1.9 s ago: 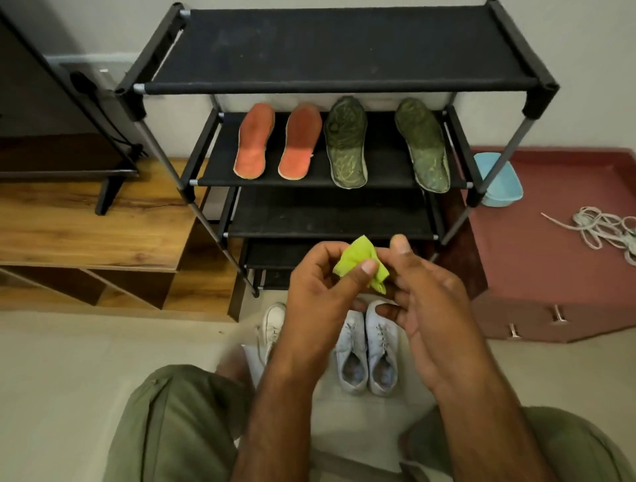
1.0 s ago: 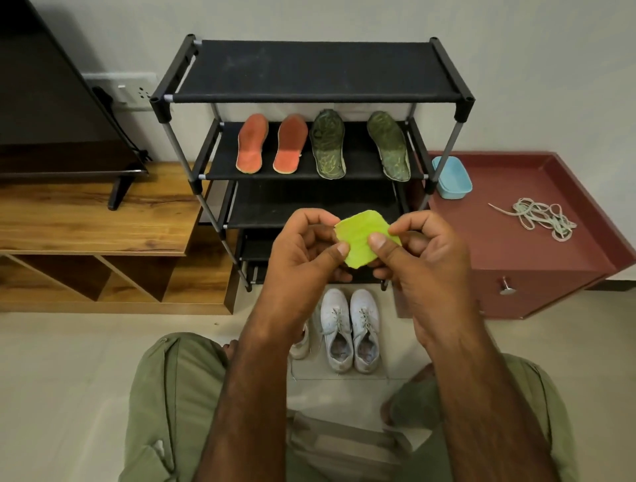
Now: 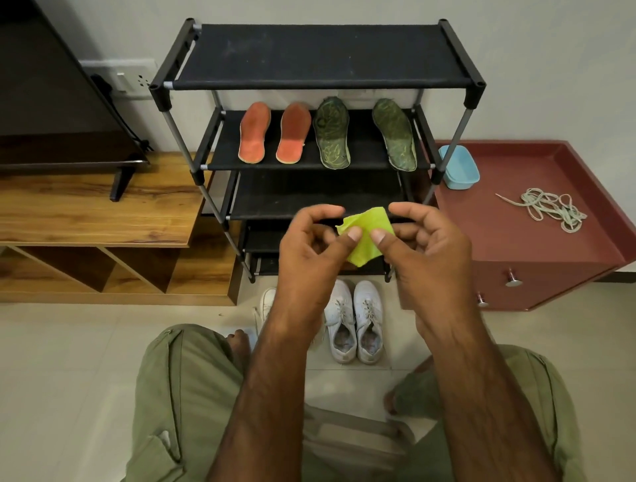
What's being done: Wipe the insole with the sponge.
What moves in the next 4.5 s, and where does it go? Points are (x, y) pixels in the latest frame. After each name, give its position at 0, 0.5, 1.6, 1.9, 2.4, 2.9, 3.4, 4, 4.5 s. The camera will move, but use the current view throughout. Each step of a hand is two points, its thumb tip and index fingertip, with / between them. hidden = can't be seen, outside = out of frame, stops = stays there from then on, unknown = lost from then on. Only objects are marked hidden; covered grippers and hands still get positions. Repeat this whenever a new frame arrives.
lime green sponge cloth: (366, 233) (364, 236) (360, 238) (368, 235) (374, 211) (371, 203) (372, 215) (385, 276) (388, 211)
green patterned insole: (333, 133) (333, 133) (333, 133) (333, 133) (333, 133) (334, 131) (342, 164) (339, 208) (358, 255)
left hand: (352, 234)/(344, 217) (362, 240)/(356, 218) (348, 236)/(358, 237) (352, 233)/(360, 235) (337, 174)/(339, 177) (330, 161)/(327, 164) (338, 214)/(336, 211) (335, 211)/(345, 204) (354, 272)/(360, 223)
right hand: (375, 231)/(392, 205) (374, 237)/(384, 211) (361, 248)/(366, 219) (364, 239)/(367, 225) (384, 218)/(378, 210) (382, 207)/(371, 195) (365, 190)/(359, 196) (367, 245)/(359, 240) (393, 223)/(400, 167)

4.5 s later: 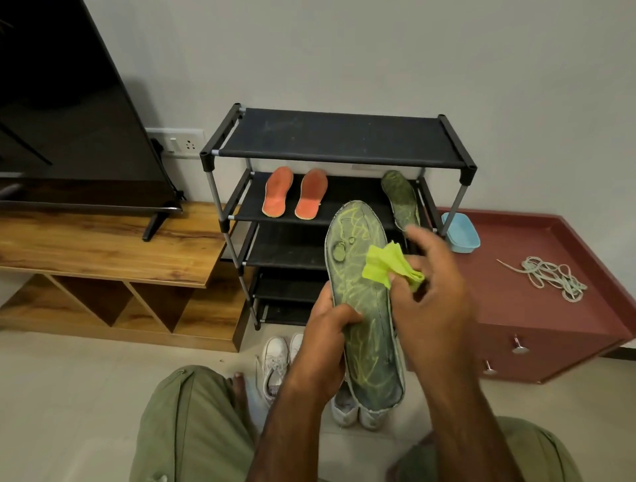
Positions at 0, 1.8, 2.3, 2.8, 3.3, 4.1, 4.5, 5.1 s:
lime green sponge cloth: (391, 266) (371, 321) (392, 271) (386, 274) (390, 274) (381, 333) (349, 345) (314, 360)
green patterned insole: (364, 303) (336, 388) (366, 362) (362, 362) (367, 369) (387, 390) (363, 396) (399, 382)
left hand: (359, 319)/(367, 275) (341, 296)/(382, 303) (357, 288)/(391, 292) (347, 284)/(390, 290) (358, 290)/(397, 295) (373, 369)/(378, 342) (330, 331)/(355, 326) (294, 353)/(326, 344)
right hand: (395, 277)/(401, 231) (370, 317)/(363, 299) (403, 271)/(402, 248) (389, 282)/(391, 261) (392, 268)/(396, 257) (386, 332)/(389, 316) (351, 355)/(348, 328) (323, 364)/(314, 346)

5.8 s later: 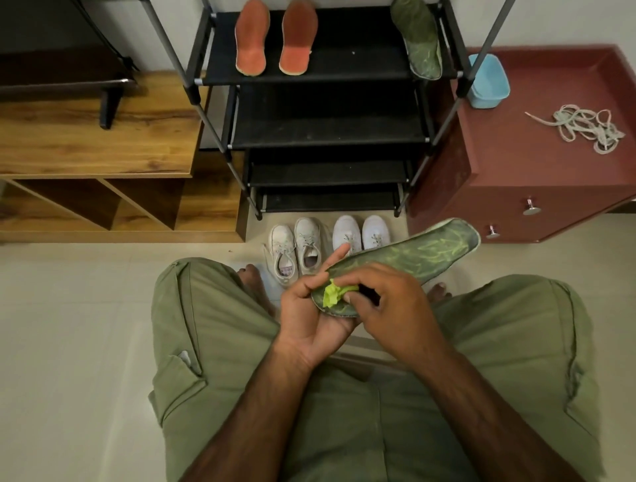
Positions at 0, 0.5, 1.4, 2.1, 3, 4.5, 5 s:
lime green sponge cloth: (335, 293) (333, 293) (322, 293) (342, 283) (343, 282) (346, 302) (323, 310)
green patterned insole: (399, 262) (392, 260) (394, 263) (404, 269) (399, 270) (380, 252) (378, 256)
left hand: (329, 277)/(352, 253) (331, 281)/(359, 263) (330, 265)/(362, 265) (340, 271)/(367, 268) (343, 273)/(367, 268) (322, 263)/(346, 252) (321, 265)/(344, 253)
right hand: (347, 296)/(336, 281) (338, 300)/(337, 285) (321, 296)/(323, 290) (341, 286)/(349, 286) (340, 288)/(347, 288) (353, 304)/(345, 293) (333, 310)/(320, 302)

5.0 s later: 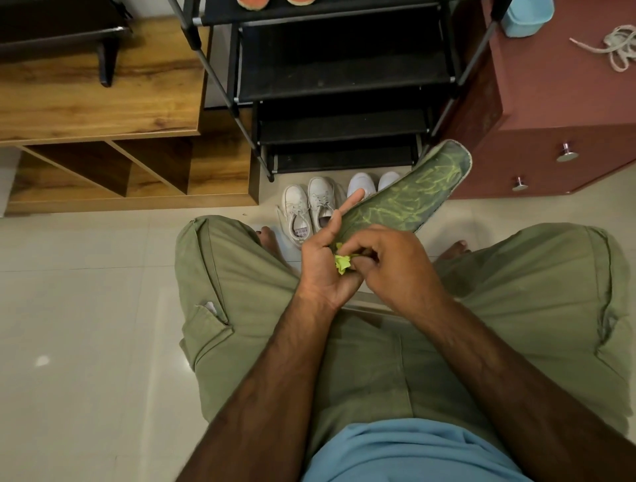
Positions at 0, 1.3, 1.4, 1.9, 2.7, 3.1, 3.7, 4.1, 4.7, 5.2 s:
lime green sponge cloth: (343, 262) (350, 246) (349, 264) (355, 239) (372, 237) (390, 223) (353, 249) (356, 225) (360, 228) (367, 216)
green patterned insole: (399, 207) (420, 211) (411, 214) (428, 208) (410, 201) (404, 197) (400, 200) (407, 192) (412, 195) (414, 191)
left hand: (339, 218)/(362, 205) (343, 216)/(376, 215) (340, 212)/(376, 213) (345, 213)/(386, 216) (359, 231)/(374, 211) (351, 219)/(384, 212) (339, 215)/(378, 217) (345, 216)/(377, 218) stops
right hand: (353, 263)/(339, 255) (356, 243)/(338, 235) (359, 257)/(337, 256) (356, 234)/(346, 229) (386, 239)/(368, 230) (389, 241)/(378, 213) (344, 260)/(341, 243) (362, 228)/(351, 206) (354, 231)/(345, 223) (368, 213)/(363, 207)

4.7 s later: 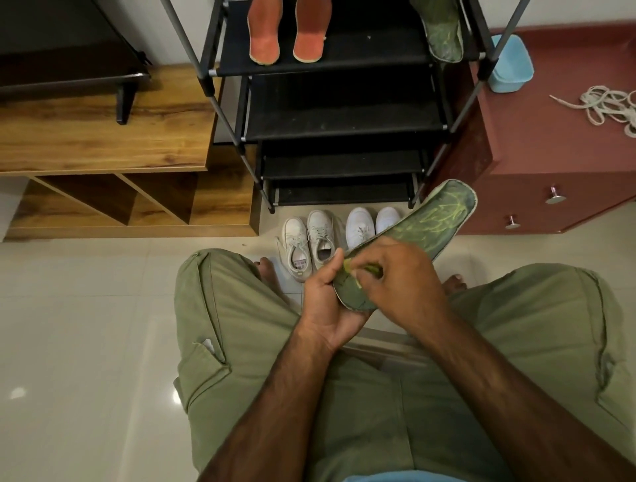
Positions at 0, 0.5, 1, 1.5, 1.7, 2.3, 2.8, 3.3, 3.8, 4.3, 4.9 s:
lime green sponge cloth: (360, 267) (366, 255) (354, 273) (359, 285) (364, 265) (379, 277) (370, 285) (366, 285) (352, 291) (359, 262) (357, 269)
left hand: (346, 254)/(380, 257) (345, 254)/(378, 256) (341, 254)/(379, 257) (344, 254)/(381, 261) (343, 252)/(382, 258) (334, 249)/(372, 251) (332, 247)/(369, 250) (332, 249)/(371, 251) (335, 250)/(378, 257) stops
right hand: (354, 270)/(345, 261) (368, 253)/(363, 247) (353, 266)/(348, 259) (347, 284)/(340, 277) (359, 268)/(353, 260) (379, 280)/(374, 272) (371, 285)/(366, 278) (367, 285)/(360, 278) (353, 293)/(344, 285) (356, 264)/(348, 256) (352, 267)/(345, 259)

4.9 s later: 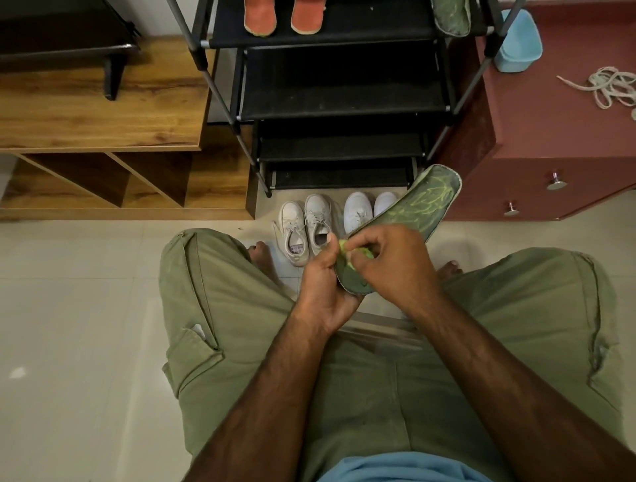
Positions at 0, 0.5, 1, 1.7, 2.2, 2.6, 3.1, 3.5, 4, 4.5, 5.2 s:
lime green sponge cloth: (355, 252) (353, 269) (347, 265) (357, 270) (365, 253) (381, 252) (402, 247) (397, 240) (386, 233) (405, 222) (383, 241)
green patterned insole: (402, 219) (403, 226) (399, 219) (389, 215) (380, 191) (339, 201) (328, 213) (336, 231) (344, 233) (346, 234) (340, 234)
left hand: (334, 237)/(373, 241) (336, 238)/(372, 243) (336, 231)/(372, 237) (345, 232)/(366, 237) (352, 246)/(360, 226) (362, 264)/(355, 226) (345, 232)/(354, 229) (358, 245)/(370, 233) (350, 230)/(373, 229) (355, 231)/(375, 230) (347, 232)/(370, 230)
right hand: (350, 250)/(342, 242) (341, 267)/(333, 258) (339, 267)/(331, 256) (346, 267)/(339, 259) (365, 255)/(365, 251) (375, 259)/(374, 248) (396, 253)/(393, 241) (396, 248)/(394, 231) (387, 235)/(383, 225) (406, 221)/(402, 213) (384, 239)/(379, 232)

